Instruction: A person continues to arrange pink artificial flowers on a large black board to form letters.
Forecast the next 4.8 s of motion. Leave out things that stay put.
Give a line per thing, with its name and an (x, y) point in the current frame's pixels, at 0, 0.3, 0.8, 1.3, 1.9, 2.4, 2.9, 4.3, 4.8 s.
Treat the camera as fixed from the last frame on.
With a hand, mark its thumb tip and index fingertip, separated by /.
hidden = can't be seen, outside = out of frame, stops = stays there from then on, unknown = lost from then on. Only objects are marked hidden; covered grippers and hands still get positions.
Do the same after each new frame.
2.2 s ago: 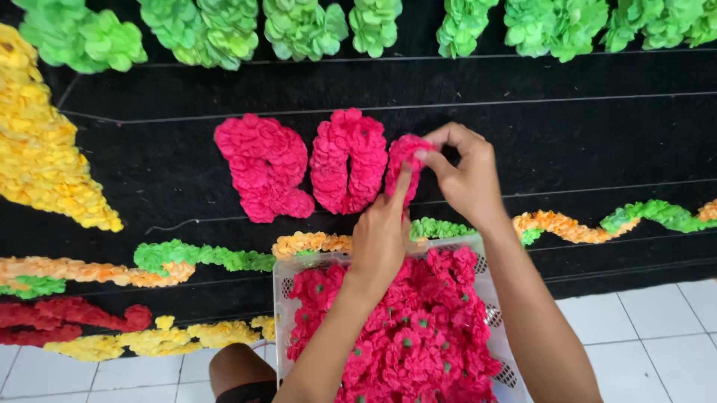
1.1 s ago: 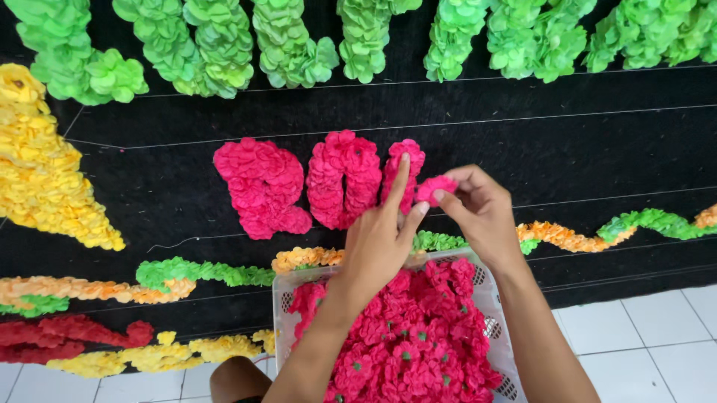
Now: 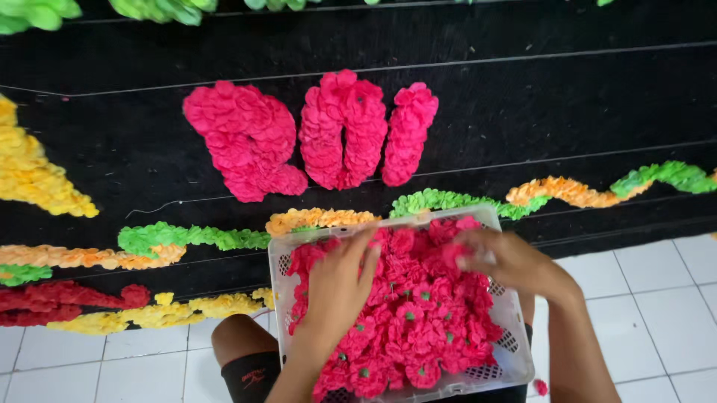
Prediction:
white plastic basket of pink flowers: (400, 308) (400, 308) (400, 308) (400, 308) (400, 308) (400, 308) (400, 308) (412, 331) (478, 312)
pink artificial flower: hidden hidden hidden hidden (381, 261) (422, 105) (416, 87) stops
left hand: (382, 260)/(383, 236) (378, 308)/(379, 294) (371, 293)/(372, 281) (354, 301)/(356, 306) (338, 273)/(354, 267) (347, 292)/(343, 275) (356, 295)/(348, 276) (308, 357)/(302, 328) (370, 342)/(366, 310)
right hand: (455, 274)/(451, 257) (404, 255)/(418, 242) (406, 260)/(406, 254) (354, 267)/(361, 258) (382, 266)/(375, 264) (424, 110)/(427, 112) (435, 96)/(448, 119) (470, 307)/(474, 304) (488, 274)/(477, 262)

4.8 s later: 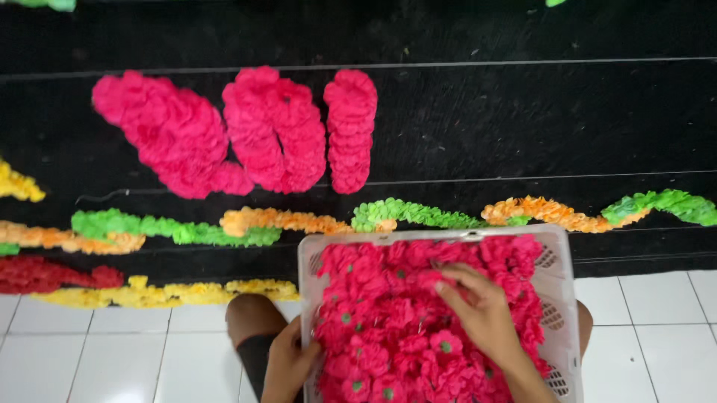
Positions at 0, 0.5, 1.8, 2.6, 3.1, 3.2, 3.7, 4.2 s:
white plastic basket of pink flowers: (437, 330) (420, 321) (413, 324) stops
pink artificial flower: (431, 279) (416, 229) (402, 198) (385, 189) (385, 174) stops
pink artificial flower: hidden hidden (376, 299) (364, 258) (364, 249) (361, 251) (377, 241) (410, 203)
left hand: (319, 349)/(322, 315) (304, 336)/(309, 305) (383, 308)/(385, 299) (368, 269)/(364, 249) (375, 260)/(363, 243) (372, 264)/(358, 241) (390, 264)/(376, 226) (364, 254)/(365, 243)
right hand: (439, 294)/(430, 279) (424, 235)/(412, 227) (402, 205)/(405, 200) (388, 189)/(390, 186) (389, 182)/(408, 173) (387, 207)/(404, 201) (380, 251)/(381, 240) (419, 210)/(426, 203)

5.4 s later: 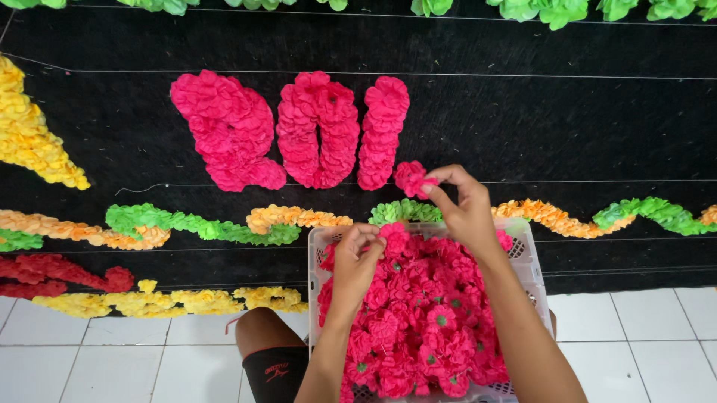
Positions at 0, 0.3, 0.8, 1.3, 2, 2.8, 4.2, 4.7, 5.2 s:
pink artificial flower: (421, 185) (411, 175) (411, 170) hidden hidden hidden hidden hidden hidden
pink artificial flower: (393, 237) (400, 239) (405, 216) (409, 169) (414, 163) (414, 163) hidden hidden hidden
pink artificial flower: hidden hidden hidden hidden (405, 249) (413, 249) (416, 151) (417, 151) hidden
pink artificial flower: hidden hidden hidden hidden hidden hidden (414, 212) (425, 203) (417, 152)
left hand: (385, 246)/(380, 238) (389, 247)/(386, 238) (396, 228)/(389, 218) (418, 297)/(420, 278) (407, 269)/(395, 240) (405, 258)/(408, 257) (410, 222)/(410, 172) (411, 216)/(397, 182) (388, 250)/(386, 242)
right hand: (424, 192)/(426, 185) (416, 186)/(418, 180) (400, 231)/(407, 223) (416, 179)/(417, 178) (411, 235)/(408, 233) (427, 255)/(422, 248) (415, 155)/(430, 153) (418, 214)/(421, 208) (420, 166)/(426, 168)

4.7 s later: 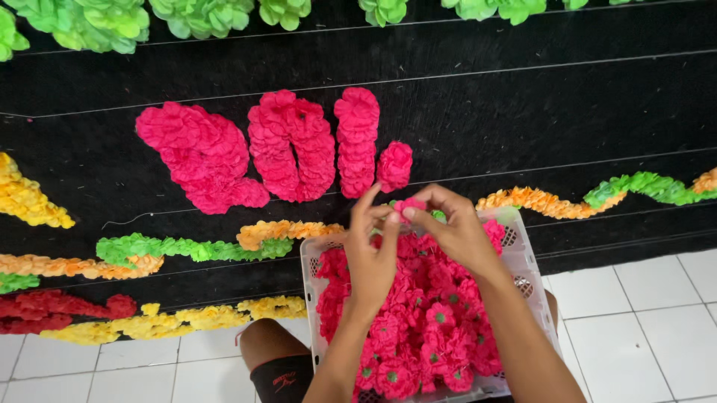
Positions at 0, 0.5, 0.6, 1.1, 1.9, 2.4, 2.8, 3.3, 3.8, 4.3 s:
pink artificial flower: (409, 208) (395, 157) (396, 157) (400, 150) (401, 151) (401, 152) hidden hidden hidden hidden
pink artificial flower: hidden (377, 242) (376, 240) (393, 216) (448, 196) (421, 187) (406, 154) (401, 143) stops
pink artificial flower: hidden hidden hidden hidden hidden (430, 278) (388, 251) (394, 214) (428, 219) (431, 191)
left hand: (396, 223)/(379, 189) (379, 256)/(376, 248) (383, 248)/(383, 242) (388, 229)/(387, 225) (425, 344)/(433, 286) (421, 285)/(426, 277) (374, 255)/(386, 245) (375, 221)/(381, 220) (403, 220)/(410, 222) (405, 204)/(406, 166)
right hand: (403, 219)/(406, 212) (401, 171)/(407, 172) (401, 167)/(406, 168) (404, 150)/(412, 154) (442, 212)/(449, 196) (418, 195)/(420, 191) (406, 158)/(413, 163) (404, 212)/(404, 207) (426, 223)/(425, 214) (423, 204)/(430, 192)

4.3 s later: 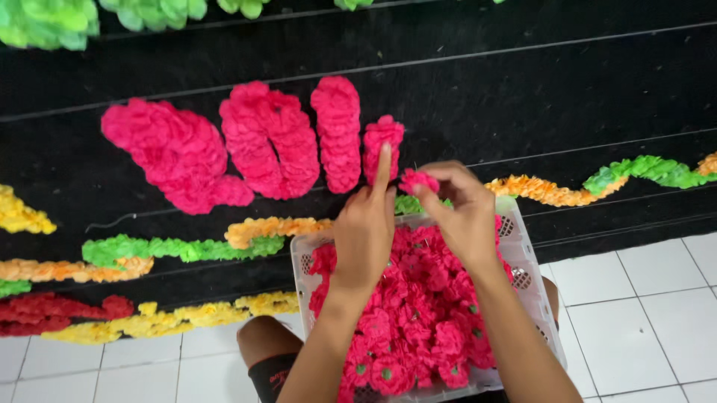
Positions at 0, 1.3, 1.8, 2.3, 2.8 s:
pink artificial flower: (418, 181) (387, 118) (387, 122) hidden hidden
pink artificial flower: hidden (380, 203) (396, 192) (389, 117) (382, 100)
left hand: (393, 196)/(393, 157) (380, 209)/(386, 197) (387, 208)/(373, 160) (407, 187)/(397, 149) (405, 189)/(391, 141)
right hand: (411, 195)/(418, 183) (382, 127)/(393, 125) (395, 196)/(400, 187) (391, 130)/(392, 123) (386, 111)/(402, 109)

